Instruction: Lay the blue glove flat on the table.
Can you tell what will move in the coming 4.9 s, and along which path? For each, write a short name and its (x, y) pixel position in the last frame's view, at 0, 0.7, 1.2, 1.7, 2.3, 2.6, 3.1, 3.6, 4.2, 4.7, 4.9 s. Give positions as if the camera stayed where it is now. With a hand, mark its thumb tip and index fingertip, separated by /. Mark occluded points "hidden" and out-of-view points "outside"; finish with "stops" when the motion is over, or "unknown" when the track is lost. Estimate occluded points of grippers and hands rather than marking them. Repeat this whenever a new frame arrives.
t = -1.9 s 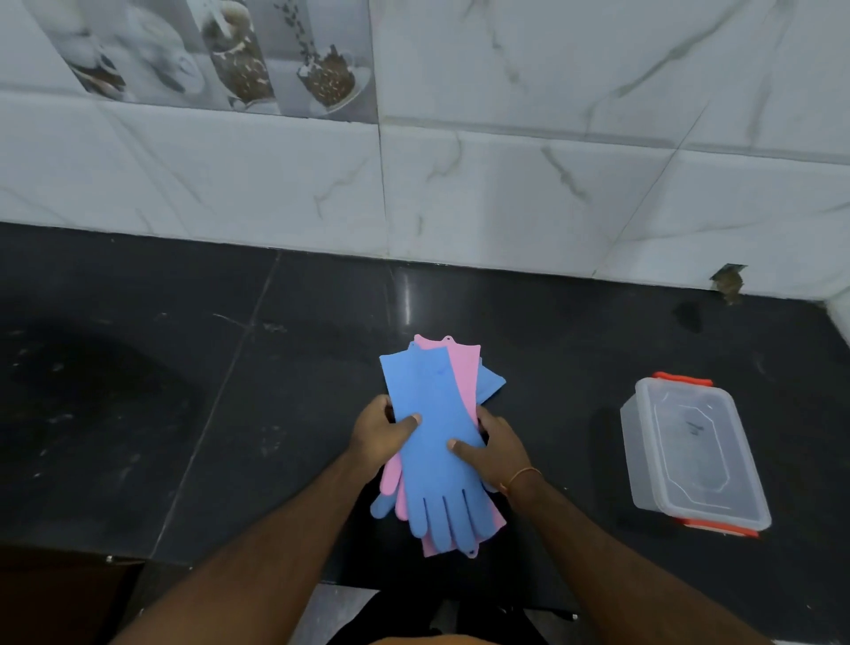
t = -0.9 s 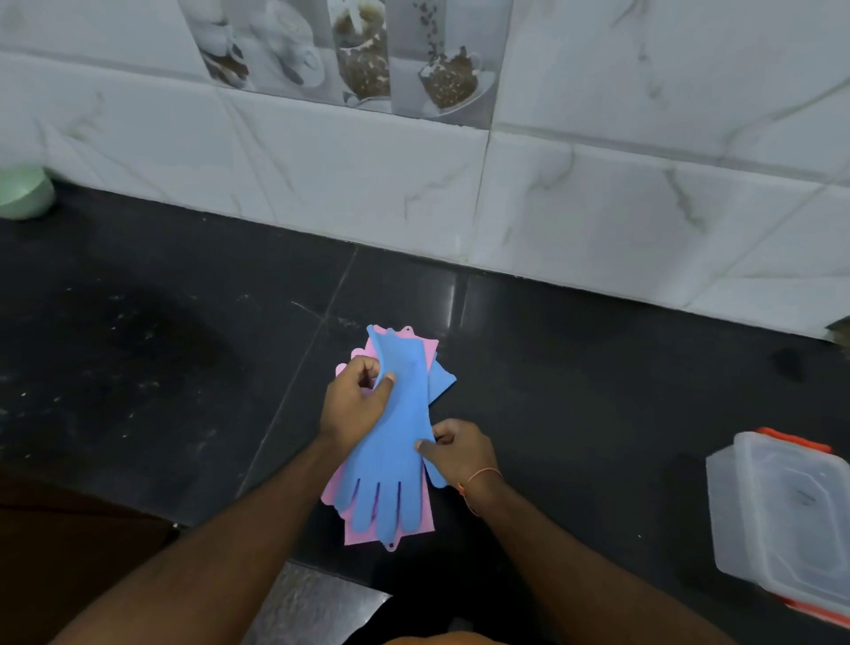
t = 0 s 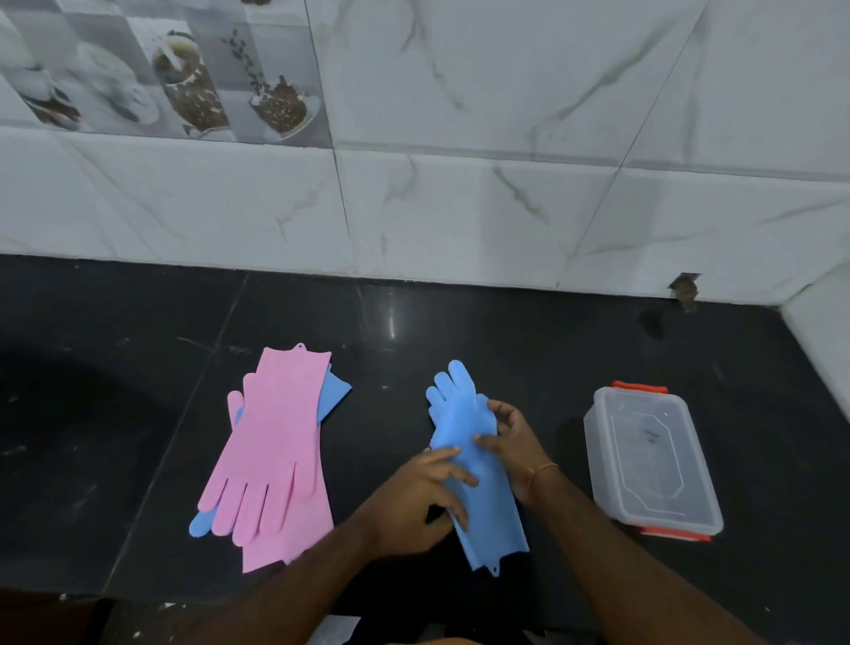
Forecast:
blue rubber glove: (475, 465) (479, 479) (446, 473) (457, 474) (439, 477) (442, 480) (437, 493) stops
blue rubber glove: (332, 392) (332, 392) (332, 392) (332, 392) (332, 392) (332, 392) (332, 392) (320, 391) (241, 325) (329, 422) (382, 433)
pink rubber glove: (275, 439) (275, 439) (275, 439) (275, 439) (275, 439) (275, 439) (275, 439) (263, 442) (210, 431) stops
left hand: (444, 511)/(466, 521) (493, 465)/(491, 423) (451, 463)/(457, 422) (425, 430)/(416, 421) (403, 434)/(398, 440) (401, 430)/(394, 431) (245, 440)/(237, 428) (211, 455)/(209, 470) (226, 378)/(297, 399) (281, 352)/(346, 361) (348, 367)/(397, 386)
right hand: (471, 440)/(484, 411) (485, 504)/(497, 450) (429, 500)/(457, 448) (489, 477)/(507, 443) (480, 478)/(479, 449) (473, 474)/(482, 445) (354, 464)/(355, 444) (315, 406)/(316, 406) (255, 331)/(253, 331) (365, 418)/(364, 397) (414, 396)/(394, 407)

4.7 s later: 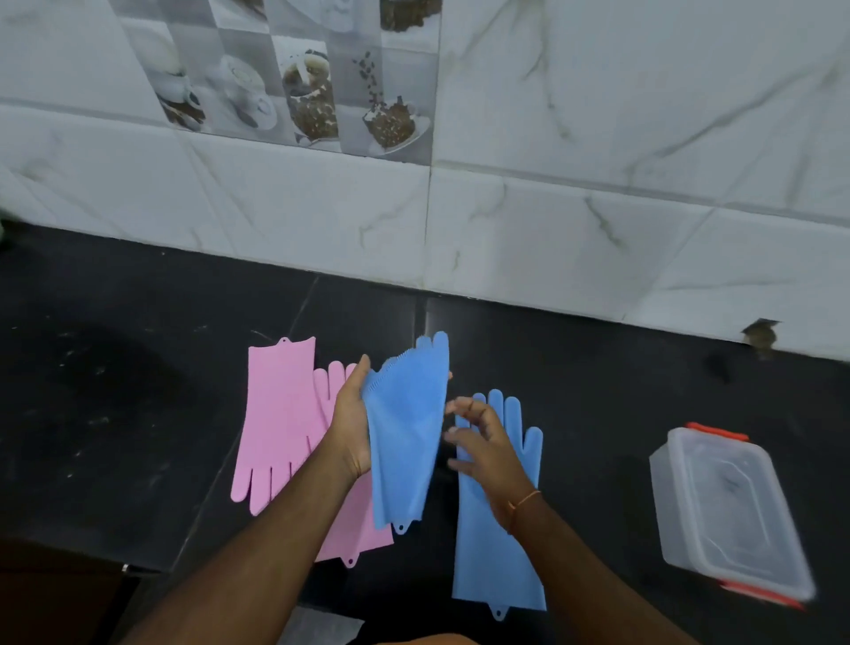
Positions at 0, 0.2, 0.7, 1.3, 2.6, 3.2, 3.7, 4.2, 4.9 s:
blue rubber glove: (405, 428) (458, 447) (570, 490) (607, 522) (597, 517) stops
left hand: (373, 354)/(430, 370) (433, 377)/(477, 402) (558, 460)/(545, 427) (540, 468)/(531, 422) (523, 474)/(512, 430) (524, 474)/(511, 430) (525, 475)/(511, 431) (524, 475)/(512, 431) (577, 449)/(570, 432)
right hand: (448, 430)/(447, 408) (499, 414)/(473, 423) (591, 488)/(597, 468) (611, 547)/(641, 511) (577, 491)/(592, 453) (575, 493)/(590, 454) (574, 496)/(588, 457) (573, 494)/(587, 456) (603, 556)/(608, 522)

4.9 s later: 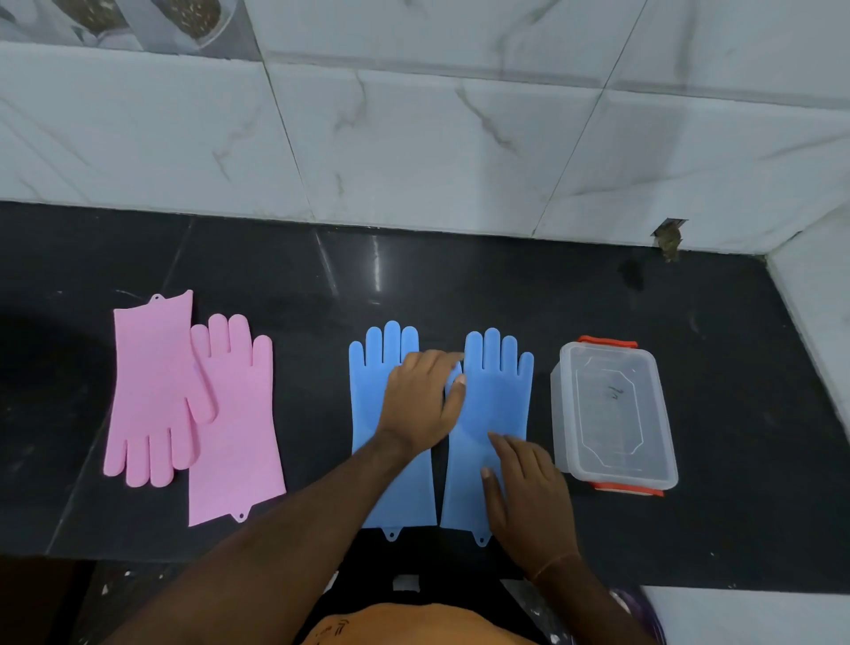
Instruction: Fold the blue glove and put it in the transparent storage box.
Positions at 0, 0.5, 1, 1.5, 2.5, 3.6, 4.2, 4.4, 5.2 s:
blue rubber glove: (486, 432) (491, 448) (489, 444) (442, 402) (392, 415) (395, 426) stops
left hand: (460, 373)/(458, 356) (534, 376)/(519, 367) (521, 377)/(516, 382) (415, 349)/(411, 357) (346, 361)/(350, 367) (354, 461)/(354, 470) (353, 467)/(353, 474) (358, 475)/(351, 480) (359, 493)/(345, 464)
right hand: (487, 471)/(495, 437) (534, 496)/(541, 486) (517, 509)/(525, 511) (438, 498)/(444, 498) (361, 500)/(353, 477) (431, 465)/(441, 476) (429, 470)/(442, 474) (433, 416)/(444, 428) (400, 335)/(400, 314)

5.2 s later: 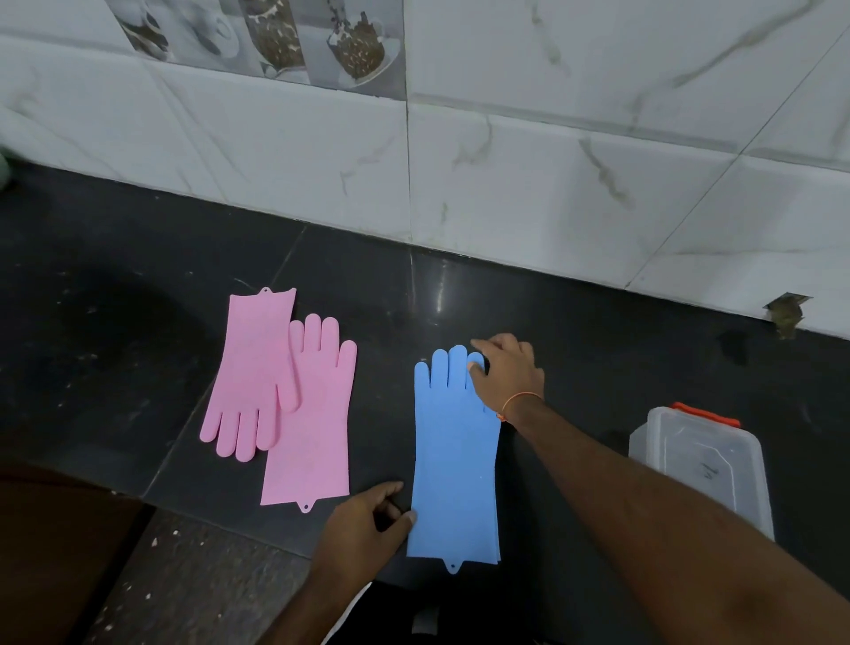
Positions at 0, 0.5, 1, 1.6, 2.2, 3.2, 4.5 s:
blue rubber glove: (456, 456) (452, 453) (455, 456) (457, 459) (474, 495) (485, 406) (487, 402)
left hand: (413, 512)/(402, 481) (396, 510)/(415, 472) (416, 499)/(421, 490) (413, 503)/(423, 490) (412, 589)/(442, 547) (455, 427)/(449, 432) (466, 435)/(463, 427)
right hand: (475, 365)/(476, 345) (493, 391)/(480, 383) (503, 501)/(488, 481) (507, 505)/(494, 490) (516, 534)/(504, 516) (523, 475)/(525, 492) (515, 444)/(521, 453)

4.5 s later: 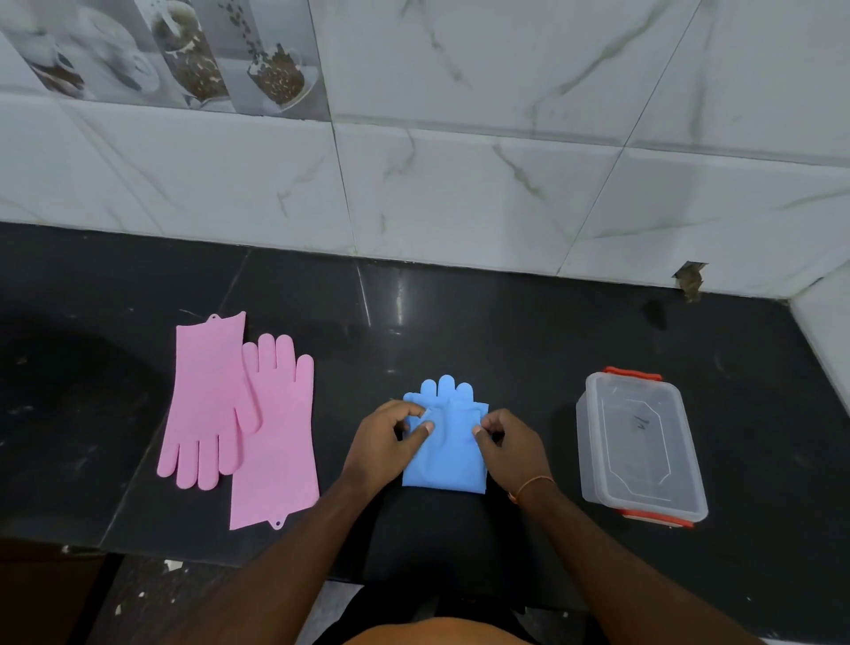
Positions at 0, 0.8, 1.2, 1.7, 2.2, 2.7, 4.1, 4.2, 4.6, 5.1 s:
transparent storage box with red latches: (639, 447) (639, 447) (639, 447) (639, 447) (639, 447) (639, 447) (575, 436) (572, 438) (577, 444) (576, 437)
transparent box lid: (645, 444) (645, 444) (645, 444) (645, 444) (645, 444) (645, 444) (587, 433) (583, 435) (593, 436) (595, 416)
left hand: (429, 425)/(425, 418) (434, 414)/(417, 395) (431, 421)/(401, 399) (432, 442)/(406, 411) (438, 445)/(424, 430) (448, 395)/(422, 366) (503, 411)/(511, 440) (498, 415)/(502, 444) (556, 503)/(523, 380) (561, 456)/(533, 359)
right hand: (476, 428)/(483, 435) (478, 419)/(483, 420) (470, 415)/(491, 415) (459, 450)/(475, 431) (465, 447)/(474, 432) (497, 466)/(519, 457) (662, 413)/(643, 436) (658, 416)/(640, 436) (599, 482)/(590, 382) (599, 463)/(565, 377)

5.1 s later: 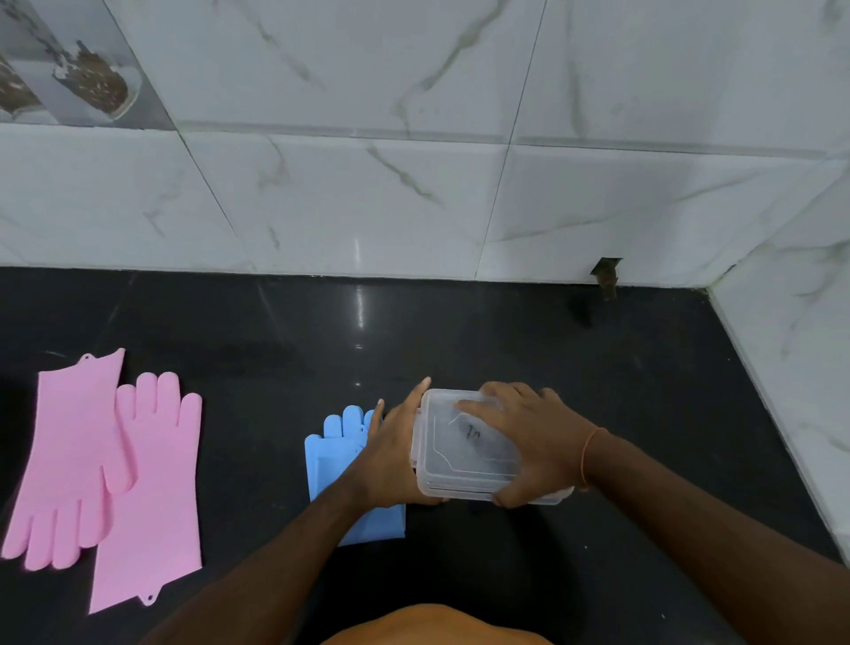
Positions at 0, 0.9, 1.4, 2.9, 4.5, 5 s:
blue rubber glove: (337, 468) (376, 474) (368, 484) (492, 456) (475, 469) (488, 464)
blue rubber glove: (345, 424) (358, 420) (357, 427) (434, 435) (472, 465) (449, 451)
transparent box lid: (489, 443) (486, 354) stops
left hand: (459, 488)/(430, 382) (403, 499)/(371, 413) (354, 486)/(341, 473) (458, 465)/(432, 410) (463, 448)/(464, 442) (452, 482)/(405, 446)
right hand: (492, 496)/(460, 401) (481, 322)/(466, 329) (404, 372)/(397, 359) (519, 470)/(533, 441) (491, 486)/(486, 440) (520, 420)/(511, 397)

